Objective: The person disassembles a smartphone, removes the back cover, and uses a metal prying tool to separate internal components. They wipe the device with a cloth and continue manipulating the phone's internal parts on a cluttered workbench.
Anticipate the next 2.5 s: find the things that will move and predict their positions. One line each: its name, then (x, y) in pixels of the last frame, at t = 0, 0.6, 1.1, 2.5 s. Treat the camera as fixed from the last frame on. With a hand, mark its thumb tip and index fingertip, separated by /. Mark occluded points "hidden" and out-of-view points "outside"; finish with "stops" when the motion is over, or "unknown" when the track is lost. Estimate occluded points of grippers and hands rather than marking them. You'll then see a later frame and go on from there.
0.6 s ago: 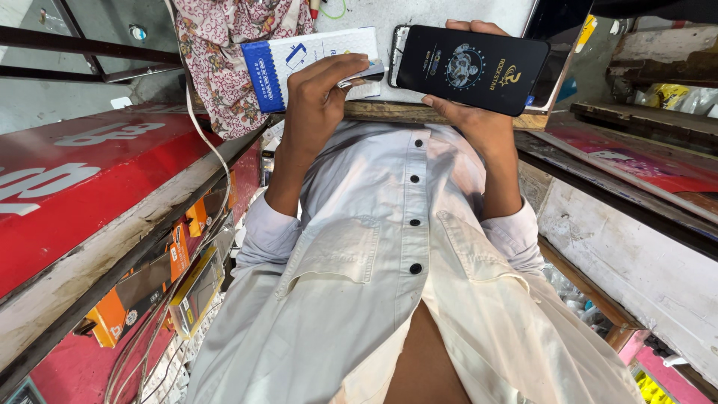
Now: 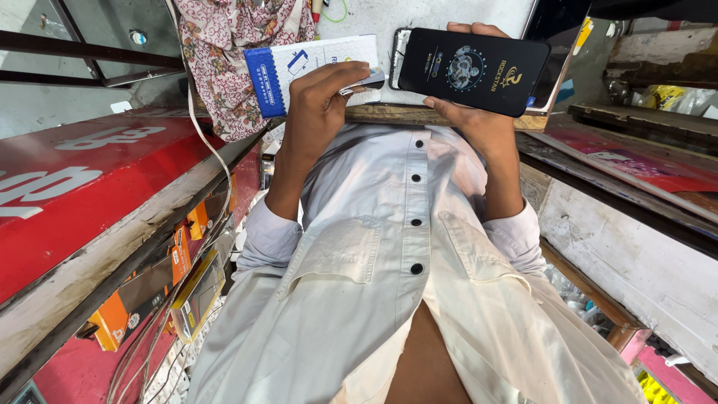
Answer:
blue and white wipe packet with small grey piece: (310, 73) (311, 77) (311, 78) (315, 54)
left hand: (338, 92)/(365, 68) (336, 96)/(366, 75) (337, 97)/(368, 76) (353, 54)/(364, 29)

